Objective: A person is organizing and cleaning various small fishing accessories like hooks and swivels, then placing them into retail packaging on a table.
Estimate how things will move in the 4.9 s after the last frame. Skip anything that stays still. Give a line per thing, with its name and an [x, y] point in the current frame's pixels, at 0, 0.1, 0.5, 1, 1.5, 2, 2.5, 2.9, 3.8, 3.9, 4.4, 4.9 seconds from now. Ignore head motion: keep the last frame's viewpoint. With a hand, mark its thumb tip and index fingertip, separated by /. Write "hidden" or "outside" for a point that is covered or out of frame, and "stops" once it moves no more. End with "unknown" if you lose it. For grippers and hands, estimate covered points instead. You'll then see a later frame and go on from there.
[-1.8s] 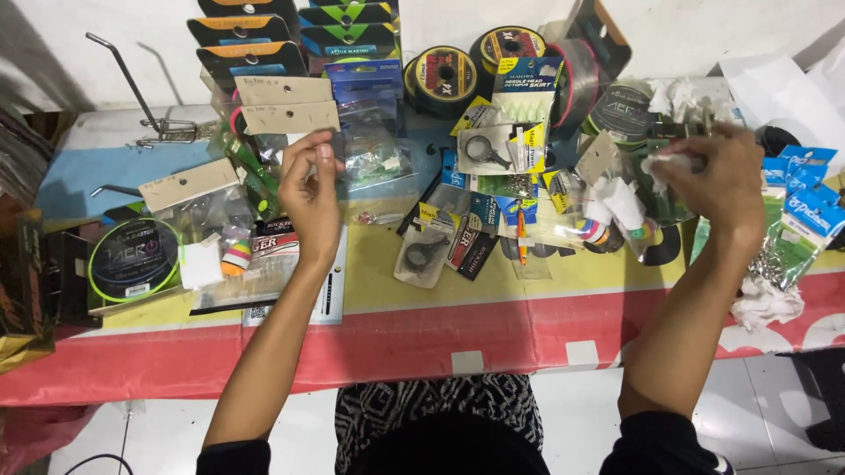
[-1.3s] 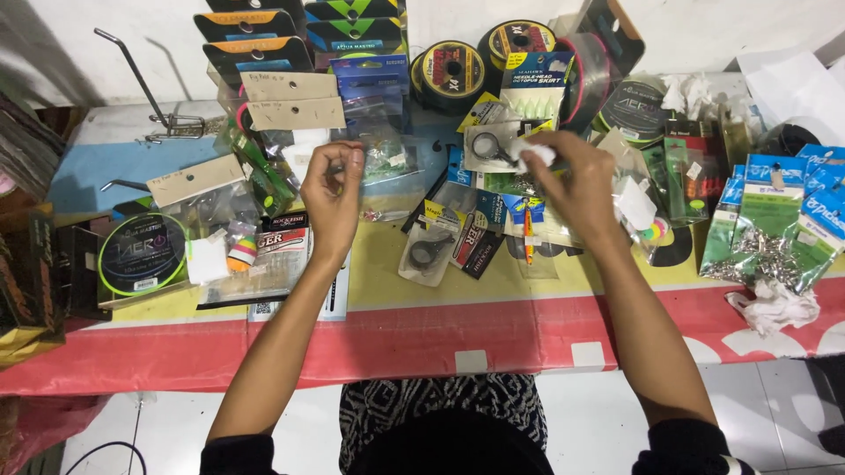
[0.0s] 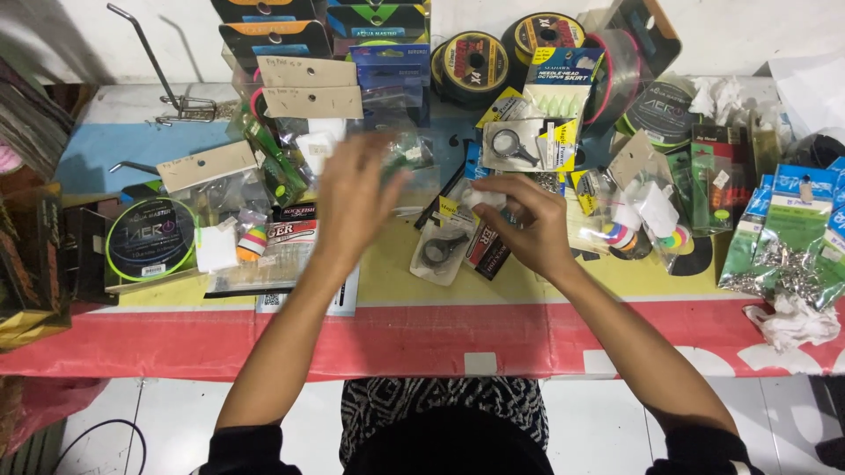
crumpled white tissue: [483, 201] [484, 199] [478, 200] [487, 196] [519, 179] [527, 164] [508, 182] [510, 182] [504, 174] [520, 169] [515, 173] [515, 178]
green lure package with green lure: [273, 161] [273, 161] [273, 151] [272, 140] [397, 112] [483, 183] [463, 188] [466, 188] [465, 166] [462, 168] [455, 172] [448, 172]
bag of floats with cardboard header: [222, 207] [222, 207] [211, 210] [194, 225] [202, 226] stops
left hand: [409, 168]/[391, 152] [360, 157]/[333, 116] [320, 167]/[258, 114] [273, 170]/[254, 126] [358, 162]/[365, 154] [465, 218]/[474, 224] [439, 204]/[450, 168] [431, 204]/[461, 181] [423, 199]/[452, 168] [424, 199]/[452, 169] [428, 201]/[443, 164] [430, 197]/[429, 154]
right hand: [479, 208]/[474, 186] [476, 208]/[473, 186] [479, 200]/[469, 184] [480, 198]/[472, 181] [520, 183]/[522, 168] [539, 162]/[524, 150] [506, 183]/[504, 167] [503, 184]/[509, 168] [499, 186]/[499, 176] [521, 181]/[520, 168] [516, 181]/[516, 170] [508, 182]/[512, 166]

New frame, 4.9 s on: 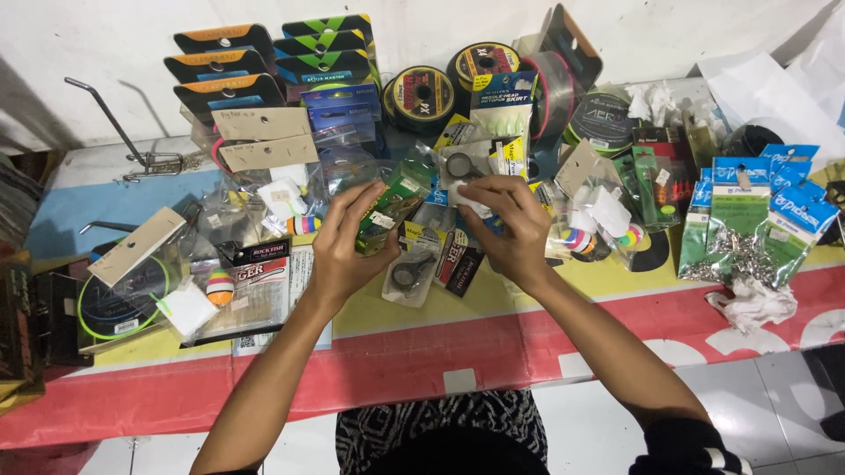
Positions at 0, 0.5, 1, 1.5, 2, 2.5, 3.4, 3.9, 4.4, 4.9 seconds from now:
crumpled white tissue: [467, 198] [471, 195] [449, 205] [433, 222] [416, 251] [420, 237] [401, 277] [426, 240] [429, 232] [446, 208]
green lure package with green lure: [395, 202] [385, 199] [420, 224] [408, 210] [381, 203] [418, 228] [355, 205] [404, 250] [413, 236] [413, 231]
left hand: [392, 224]/[383, 185] [387, 224]/[372, 178] [431, 253]/[413, 197] [420, 248]/[395, 190] [389, 214]/[367, 168] [408, 244]/[415, 204] [336, 209]/[351, 182] [400, 231]/[418, 205] [392, 231]/[423, 217] [405, 231]/[424, 210]
right hand: [462, 202]/[462, 188] [466, 199]/[463, 184] [459, 214]/[452, 203] [441, 230]/[430, 218] [418, 255]/[410, 244] [432, 247]/[424, 240] [414, 284]/[409, 283] [438, 246]/[432, 242] [439, 243]/[430, 235] [451, 215]/[448, 204]

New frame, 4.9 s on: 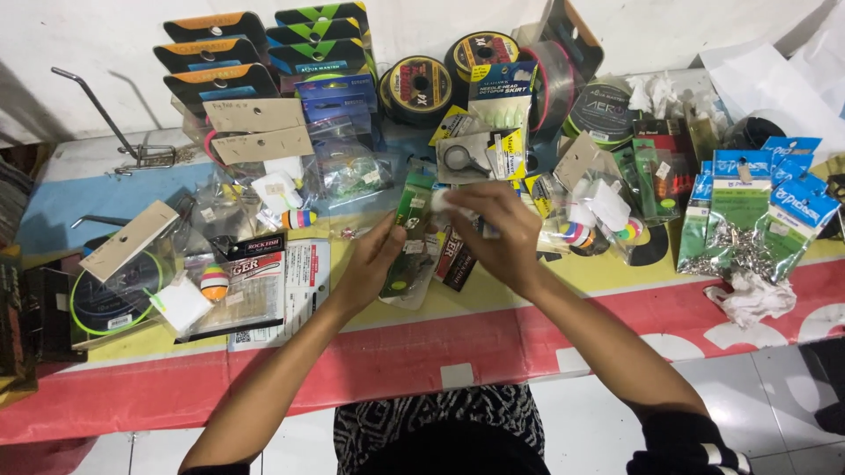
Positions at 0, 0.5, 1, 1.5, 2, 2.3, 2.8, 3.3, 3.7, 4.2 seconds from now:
crumpled white tissue: [445, 201] [460, 192] [448, 206] [426, 226] [430, 216] [393, 262] [386, 289] [399, 273] [402, 263] [418, 252]
green lure package with green lure: [412, 224] [403, 221] [417, 234] [412, 226] [395, 213] [383, 212] [365, 208] [363, 196] [356, 204] [404, 235]
left hand: [403, 225]/[423, 203] [413, 244]/[414, 213] [424, 254]/[429, 222] [434, 256]/[427, 215] [427, 242]/[401, 187] [369, 206]/[384, 182] [350, 198]/[357, 186] [335, 196]/[364, 178] [329, 191]/[331, 187] [393, 224]/[414, 195]
right hand: [450, 208]/[447, 197] [471, 196]/[463, 189] [461, 207]/[441, 210] [438, 230]/[423, 230] [444, 224]/[431, 219] [404, 266]/[393, 269] [407, 275]/[392, 278] [409, 276]/[389, 278] [409, 272]/[403, 275] [433, 258]/[419, 256]

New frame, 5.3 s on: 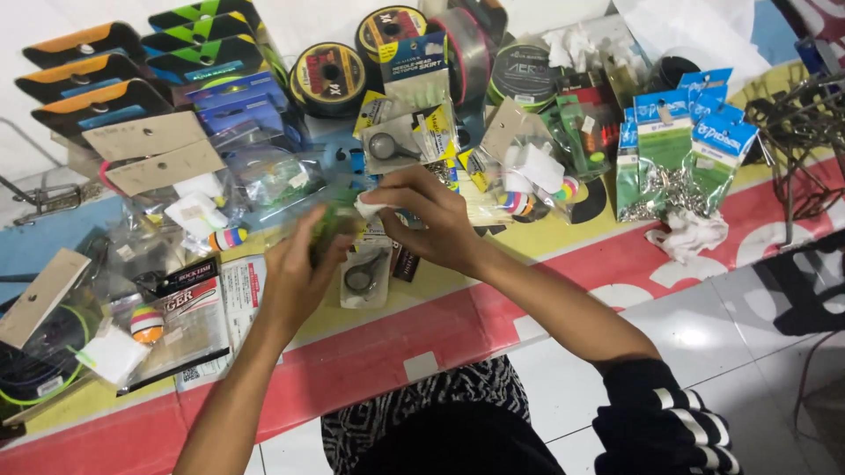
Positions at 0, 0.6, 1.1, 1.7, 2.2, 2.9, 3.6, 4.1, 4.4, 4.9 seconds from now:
crumpled white tissue: [368, 206] [360, 266] [355, 238] [396, 176] [356, 219] [367, 209] [371, 191] [364, 194] [354, 207] [369, 197]
green lure package with green lure: [335, 219] [300, 215] [318, 212] [379, 109] [312, 164] [323, 171] [310, 164] [332, 178] [324, 170] [351, 186]
left hand: [350, 242]/[336, 213] [329, 236]/[297, 211] [324, 216]/[307, 189] [328, 219]/[317, 184] [356, 235]/[311, 180] [369, 247]/[330, 191] [347, 237]/[303, 190] [364, 246]/[322, 196] [364, 240]/[322, 186] [367, 255]/[337, 197]
right hand: [381, 203]/[362, 199] [348, 270]/[336, 264] [351, 237]/[339, 229] [393, 184]/[381, 160] [360, 217]/[353, 204] [364, 224]/[354, 201] [373, 198]/[370, 179] [372, 202]/[362, 191] [364, 209]/[352, 209] [376, 200]/[371, 191]

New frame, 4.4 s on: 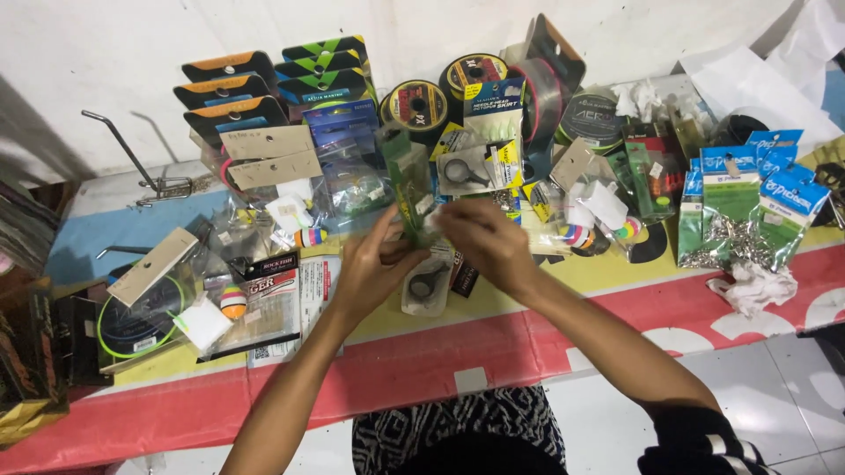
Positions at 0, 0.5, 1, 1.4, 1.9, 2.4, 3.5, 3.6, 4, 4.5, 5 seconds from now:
crumpled white tissue: [434, 220] [449, 213] [448, 219] [475, 186] [493, 180] [449, 204] [462, 194] [432, 224] [526, 151] [472, 185] [471, 188]
green lure package with green lure: [411, 186] [430, 202] [433, 210] [425, 209] [416, 204] [426, 219] [430, 214] [430, 213] [399, 191] [403, 194] [388, 185]
left hand: [437, 251]/[406, 199] [436, 266]/[416, 212] [417, 259]/[419, 211] [384, 236]/[401, 205] [407, 229]/[386, 202] [401, 239]/[405, 223] [408, 237]/[418, 228] [403, 236]/[416, 228] [381, 222]/[360, 204] [380, 227]/[358, 207] [353, 211]/[342, 199]
right hand: [442, 223]/[434, 221] [455, 216]/[452, 207] [457, 232]/[448, 231] [479, 193]/[478, 184] [490, 182]/[498, 174] [453, 214]/[454, 204] [469, 198]/[466, 189] [441, 233]/[434, 223] [524, 159]/[539, 141] [473, 195]/[480, 176] [475, 195]/[481, 179]

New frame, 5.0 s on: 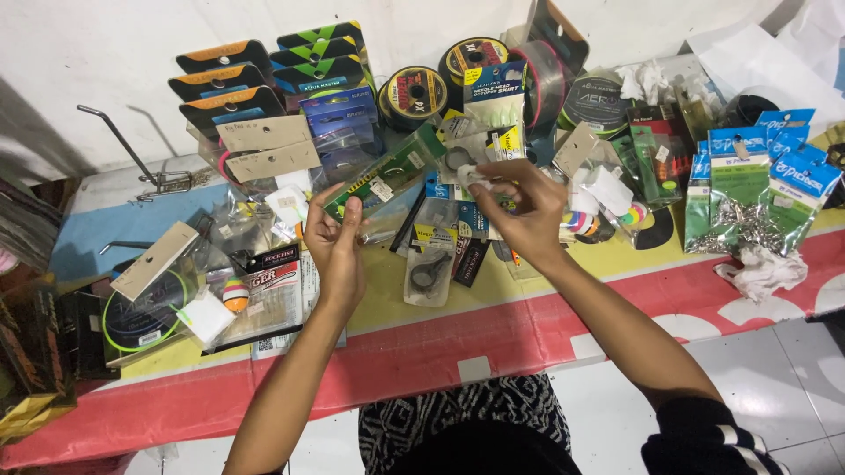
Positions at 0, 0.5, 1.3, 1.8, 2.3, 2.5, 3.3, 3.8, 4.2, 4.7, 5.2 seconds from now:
crumpled white tissue: [471, 177] [438, 214] [456, 195] [469, 187] [464, 192] [436, 225] [434, 225] [452, 207] [435, 224] [414, 251] [427, 231]
green lure package with green lure: [387, 175] [409, 197] [429, 212] [437, 220] [437, 220] [421, 212] [417, 207] [431, 216] [422, 210] [393, 185] [407, 196]
left hand: [352, 202]/[341, 191] [430, 244]/[389, 186] [431, 253]/[406, 184] [439, 260]/[417, 189] [437, 263]/[419, 195] [417, 251]/[398, 189] [423, 251]/[398, 179] [438, 260]/[419, 189] [432, 249]/[408, 182] [395, 229]/[370, 182] [414, 234]/[387, 175]
right hand: [475, 184]/[481, 167] [447, 224]/[442, 212] [459, 202]/[461, 187] [474, 195]/[478, 187] [471, 201]/[470, 196] [448, 237]/[441, 230] [449, 238]/[442, 226] [463, 215]/[461, 207] [447, 237]/[442, 229] [423, 257]/[417, 249] [435, 243]/[427, 231]

